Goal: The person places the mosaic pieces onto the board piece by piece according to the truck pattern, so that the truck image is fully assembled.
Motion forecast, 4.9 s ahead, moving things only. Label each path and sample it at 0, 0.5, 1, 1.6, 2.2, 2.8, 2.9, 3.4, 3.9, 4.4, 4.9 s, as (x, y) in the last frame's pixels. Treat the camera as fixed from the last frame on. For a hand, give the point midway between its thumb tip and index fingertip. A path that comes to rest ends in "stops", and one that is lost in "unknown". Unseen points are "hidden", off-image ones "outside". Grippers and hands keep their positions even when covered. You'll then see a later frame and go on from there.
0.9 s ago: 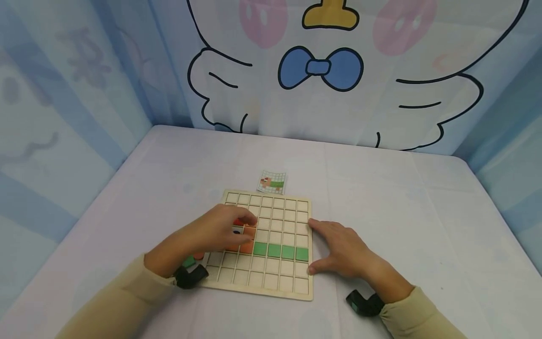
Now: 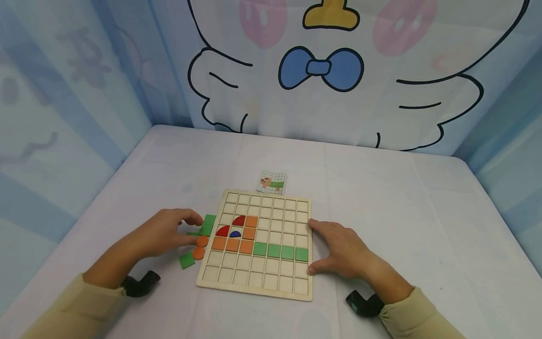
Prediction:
green square tile: (192, 236) (192, 238) (192, 237) (197, 229) (230, 231) (251, 232) (254, 232) (262, 234) stops
left hand: (205, 233) (197, 237) (197, 238) (202, 230) (236, 231) (257, 230) (259, 231) (267, 232) (268, 233) (268, 233) (266, 229)

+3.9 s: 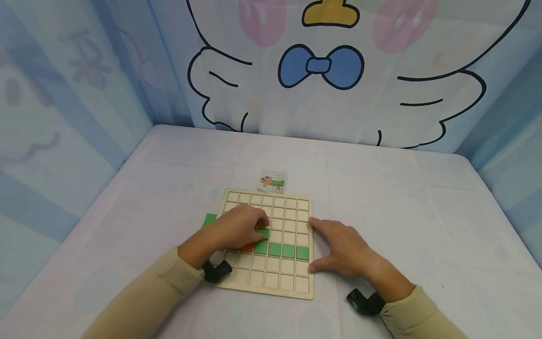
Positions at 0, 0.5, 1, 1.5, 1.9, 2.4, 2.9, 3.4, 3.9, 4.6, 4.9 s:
green square tile: (188, 259) (188, 259) (188, 259) (188, 259) (188, 259) (188, 259) (188, 258) (188, 250) (187, 239) (184, 235) (184, 233)
left hand: (269, 232) (269, 232) (267, 228) (248, 226) (228, 232) (205, 241) (200, 248) (197, 244) (195, 239) (189, 235) (188, 233)

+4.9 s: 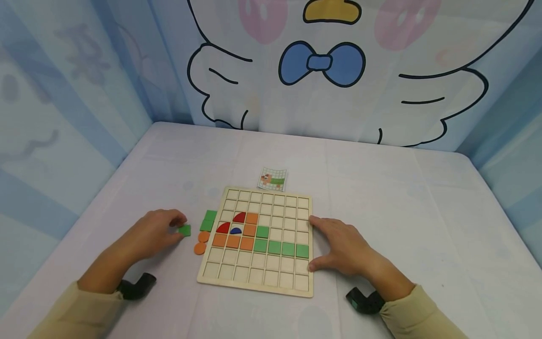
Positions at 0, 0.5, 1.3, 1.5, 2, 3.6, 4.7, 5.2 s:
green square tile: (184, 231) (200, 226) (239, 228) (247, 229) (262, 230) (275, 233) stops
left hand: (188, 231) (203, 227) (242, 228) (251, 227) (265, 229) (280, 230) (280, 230) (273, 223)

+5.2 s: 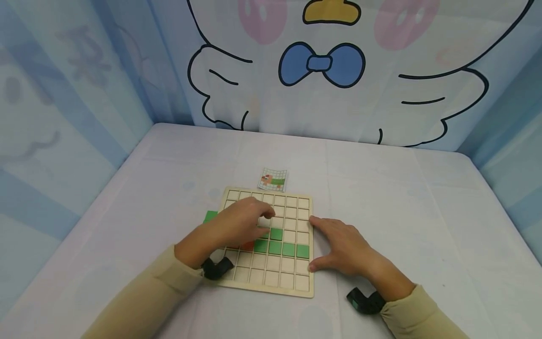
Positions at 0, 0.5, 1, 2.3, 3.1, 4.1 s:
left hand: (273, 224) (253, 219) (234, 216) (208, 225) stops

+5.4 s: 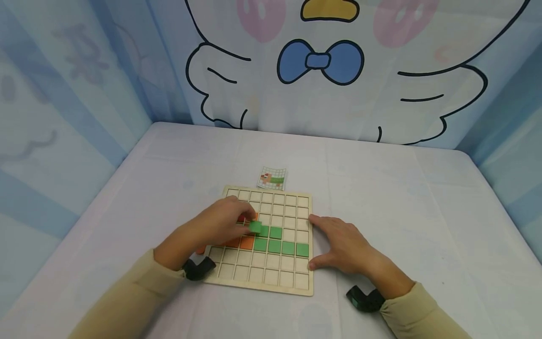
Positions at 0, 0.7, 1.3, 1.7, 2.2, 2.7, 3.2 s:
green square tile: (256, 227) (275, 230) (282, 234) (285, 234) stops
left hand: (254, 225) (275, 229) (282, 231) stops

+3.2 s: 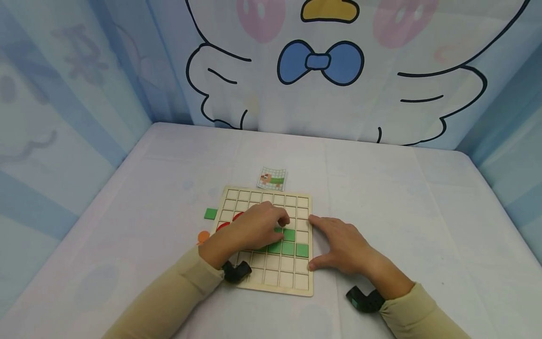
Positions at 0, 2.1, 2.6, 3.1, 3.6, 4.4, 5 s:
green square tile: (210, 214) (210, 214) (210, 215) (210, 215) (210, 214) (213, 205) (247, 213)
left hand: (287, 230) (214, 214) (211, 213) (210, 214) (210, 214) (214, 206) (249, 212)

